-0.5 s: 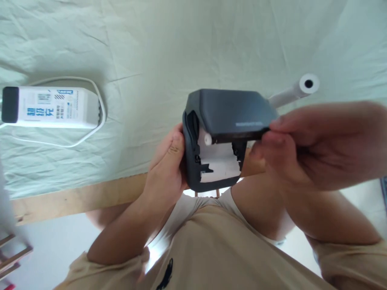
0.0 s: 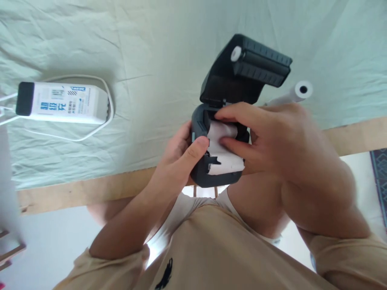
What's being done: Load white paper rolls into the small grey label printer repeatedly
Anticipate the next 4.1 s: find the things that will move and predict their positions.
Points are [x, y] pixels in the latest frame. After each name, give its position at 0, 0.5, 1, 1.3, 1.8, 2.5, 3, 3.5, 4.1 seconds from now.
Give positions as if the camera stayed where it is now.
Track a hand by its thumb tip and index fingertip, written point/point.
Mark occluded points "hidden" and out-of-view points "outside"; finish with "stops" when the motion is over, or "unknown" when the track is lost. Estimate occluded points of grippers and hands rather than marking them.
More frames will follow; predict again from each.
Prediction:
white paper roll with wide black core: [223, 139] [278, 108] [325, 82] [329, 80] stops
white paper roll with narrow black core: [292, 96] [292, 96] [292, 96] [292, 96] [270, 102] [222, 134] [221, 142] hidden hidden
left hand: [211, 128]/[212, 122] [200, 128]/[208, 122] [200, 128]/[207, 124] [198, 133]/[209, 124] [198, 131]/[208, 126] [202, 131]/[209, 122] [226, 157]/[203, 112] [223, 166]/[200, 115] [201, 131]/[204, 116]

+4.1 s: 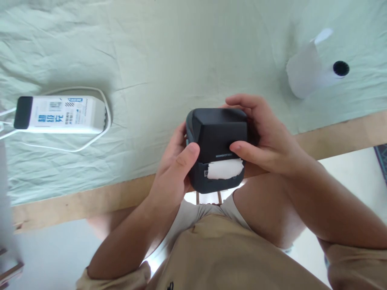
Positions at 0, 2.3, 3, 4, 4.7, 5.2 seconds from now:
white paper roll with wide black core: [320, 76] [320, 76] [320, 76] [320, 76] [308, 85] [309, 88]
white paper roll with narrow black core: hidden [224, 142] [321, 70] [266, 100] stops
left hand: [199, 134]/[202, 120] [202, 134]/[210, 130] [206, 131]/[211, 130] [210, 132]/[212, 129] [204, 135]/[212, 135] [204, 136]/[211, 135]
right hand: [224, 149]/[219, 106] [235, 119]/[235, 122] [297, 70]/[287, 61] [317, 77]/[352, 44] [288, 102]/[305, 60] [275, 105]/[291, 72]

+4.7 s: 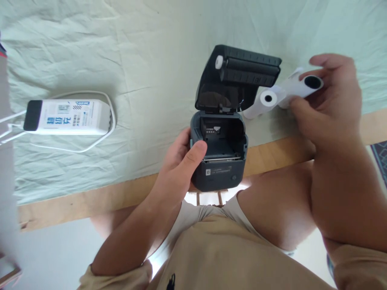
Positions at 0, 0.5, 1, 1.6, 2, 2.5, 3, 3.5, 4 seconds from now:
white paper roll with wide black core: [301, 89] [302, 91] [279, 103] [218, 134] [219, 141] [220, 142] [222, 146] [222, 147] hidden
left hand: [204, 136]/[212, 135] [204, 136]/[211, 136] [211, 133]/[210, 132] [207, 136]/[211, 129] [209, 140]/[210, 130] [227, 160]/[208, 124] [226, 168]/[207, 127] [229, 169]/[206, 125] [215, 157]/[204, 124]
right hand: [284, 104]/[298, 65] [271, 107]/[286, 76] unknown

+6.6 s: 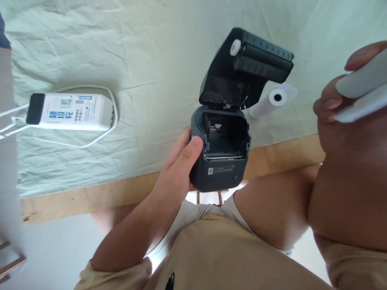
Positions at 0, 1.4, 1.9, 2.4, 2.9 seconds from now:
white paper roll with wide black core: [363, 85] [321, 84] stops
white paper roll with narrow black core: [269, 102] [265, 105] [263, 108] [264, 110] [252, 131]
left hand: [198, 128]/[213, 127] [199, 128]/[211, 137] [204, 131]/[215, 132] [206, 129]/[215, 126] [222, 135]/[213, 129]
right hand: outside/[349, 60] [256, 116]/[259, 98] [255, 119]/[255, 92] [252, 123]/[248, 98] [235, 144]/[243, 130]

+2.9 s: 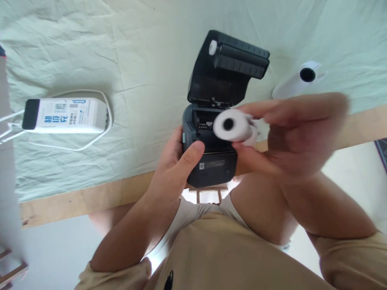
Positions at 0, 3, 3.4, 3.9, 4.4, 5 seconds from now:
white paper roll with narrow black core: [235, 127] hidden hidden [216, 141] [216, 140] [276, 97]
left hand: [211, 133]/[205, 128] [175, 122]/[194, 120] [179, 123]/[193, 120] [182, 121]/[198, 120] unknown
right hand: [224, 141]/[231, 128] [223, 155]/[217, 115] [225, 155]/[218, 115] [263, 126]/[265, 103] [216, 146]/[204, 129] [241, 106]/[264, 102]

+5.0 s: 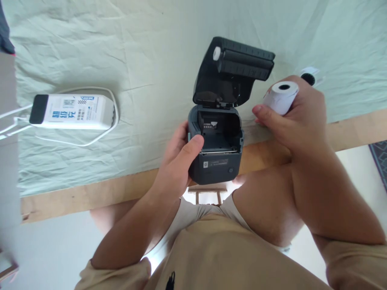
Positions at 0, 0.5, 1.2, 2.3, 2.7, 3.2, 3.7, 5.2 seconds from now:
white paper roll with wide black core: [307, 79] [307, 79] [307, 79] [264, 132] [217, 133] [217, 140] [219, 140] hidden
white paper roll with narrow black core: [278, 98] [269, 100] [258, 104] stops
left hand: [206, 126]/[205, 123] [207, 126]/[206, 121] [204, 128]/[205, 121] [205, 129]/[205, 122] [203, 129]/[204, 126] [212, 137]/[206, 122] [222, 155]/[195, 114] [221, 143]/[203, 122]
right hand: [244, 107]/[266, 104] [242, 112]/[257, 98] [318, 83]/[330, 53] [231, 138]/[245, 121] [226, 129]/[224, 138] [222, 155]/[223, 164] [239, 141]/[241, 138] unknown

